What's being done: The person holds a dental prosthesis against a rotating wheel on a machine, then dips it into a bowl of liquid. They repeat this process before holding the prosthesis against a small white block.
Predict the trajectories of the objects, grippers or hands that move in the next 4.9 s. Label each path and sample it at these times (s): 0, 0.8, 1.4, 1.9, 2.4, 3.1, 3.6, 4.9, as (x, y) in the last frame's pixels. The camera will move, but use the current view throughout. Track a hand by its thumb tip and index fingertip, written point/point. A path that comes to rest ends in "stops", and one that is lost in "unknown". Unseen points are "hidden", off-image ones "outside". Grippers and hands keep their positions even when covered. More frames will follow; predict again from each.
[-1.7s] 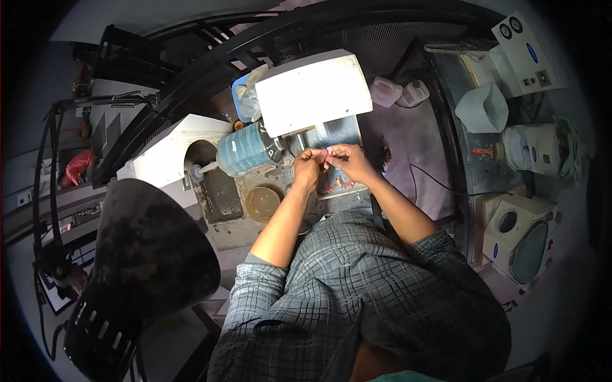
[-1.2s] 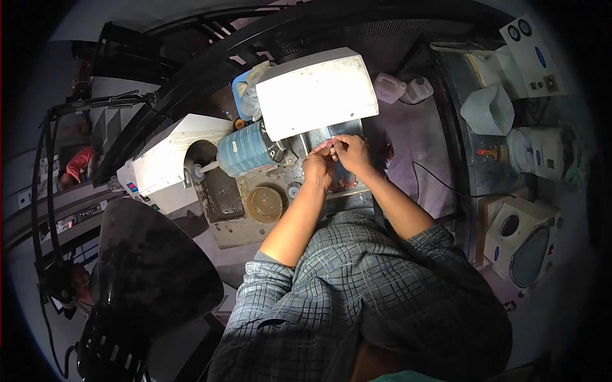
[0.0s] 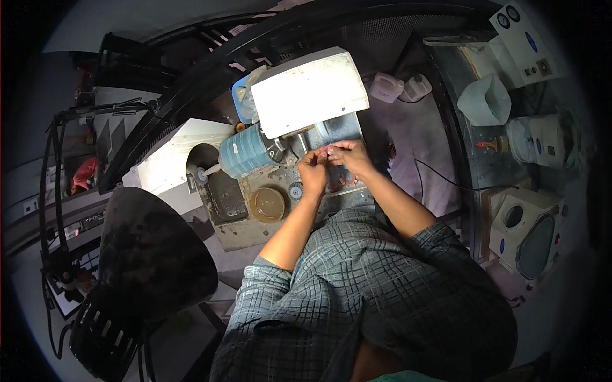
left hand: (324, 149)/(327, 148) (317, 136)/(323, 138) (316, 133)/(321, 135) (315, 133)/(320, 134) (316, 133)/(320, 133) (317, 138)/(319, 136) (316, 134)/(319, 133) (314, 133)/(319, 135)

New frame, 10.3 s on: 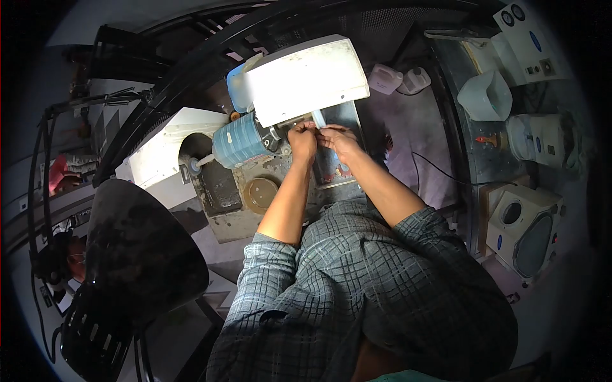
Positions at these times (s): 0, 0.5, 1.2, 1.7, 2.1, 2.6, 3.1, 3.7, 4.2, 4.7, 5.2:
small pink dental prosthesis: (317, 130) (317, 132) (316, 131) (315, 130) (315, 130) (316, 131) (318, 131) (316, 130) (301, 139) (273, 205) (262, 232)
left hand: (312, 121)/(317, 122) (313, 125)/(315, 124) (311, 126)/(315, 124) (310, 125)/(315, 124) (311, 124)/(315, 124) (312, 126)/(317, 125) (312, 122)/(316, 123) (311, 126)/(315, 123) (295, 137)/(301, 136) (270, 211)/(267, 208) (260, 240)/(254, 236)
right hand: (323, 127)/(322, 124) (322, 129)/(319, 128) (321, 129)/(320, 125) (321, 128)/(320, 127) (321, 129)/(320, 127) (320, 130)/(318, 128) (321, 128)/(319, 127) (319, 129)/(318, 128) (307, 142)/(305, 139) (281, 200)/(273, 197) (269, 225)/(263, 220)

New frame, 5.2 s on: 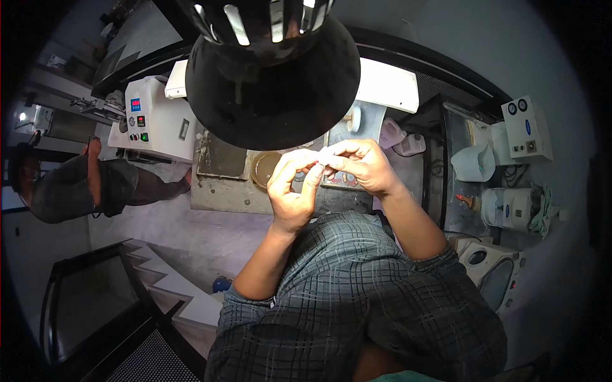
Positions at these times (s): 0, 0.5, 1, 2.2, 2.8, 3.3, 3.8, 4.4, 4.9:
small pink dental prosthesis: (322, 160) (319, 158) hidden (341, 158) (358, 160) (359, 159) (359, 158) (352, 142) (350, 138)
left hand: (320, 165)/(317, 158) (306, 162)/(305, 155) (310, 155)/(310, 145) (333, 173)/(338, 162) (355, 178)/(360, 163) (357, 162)/(358, 155) (354, 153)/(356, 158) (351, 136)/(352, 136) (346, 132)/(346, 132)
right hand: (332, 157)/(323, 154) (331, 161)/(326, 148) (340, 156)/(334, 143) (350, 164)/(344, 149) (366, 170)/(358, 155) (366, 164)/(366, 159) (371, 158)/(368, 152) (360, 138)/(357, 137) (356, 131)/(353, 133)

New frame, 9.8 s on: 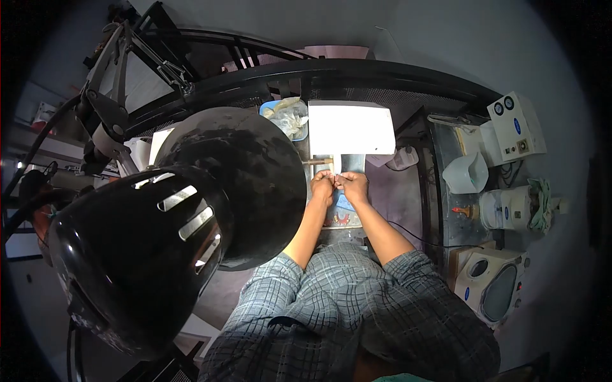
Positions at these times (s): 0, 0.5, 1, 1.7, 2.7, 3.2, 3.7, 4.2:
left hand: (330, 172)/(330, 169) (332, 173)/(331, 171) (333, 174)/(333, 172) (330, 187)/(331, 179) (333, 178)/(334, 179) (333, 173)/(335, 175) stops
right hand: (338, 174)/(337, 175) (339, 173)/(339, 174) (340, 174)/(338, 174) (337, 189)/(336, 184) (337, 177)/(337, 178) (339, 172)/(337, 174) stops

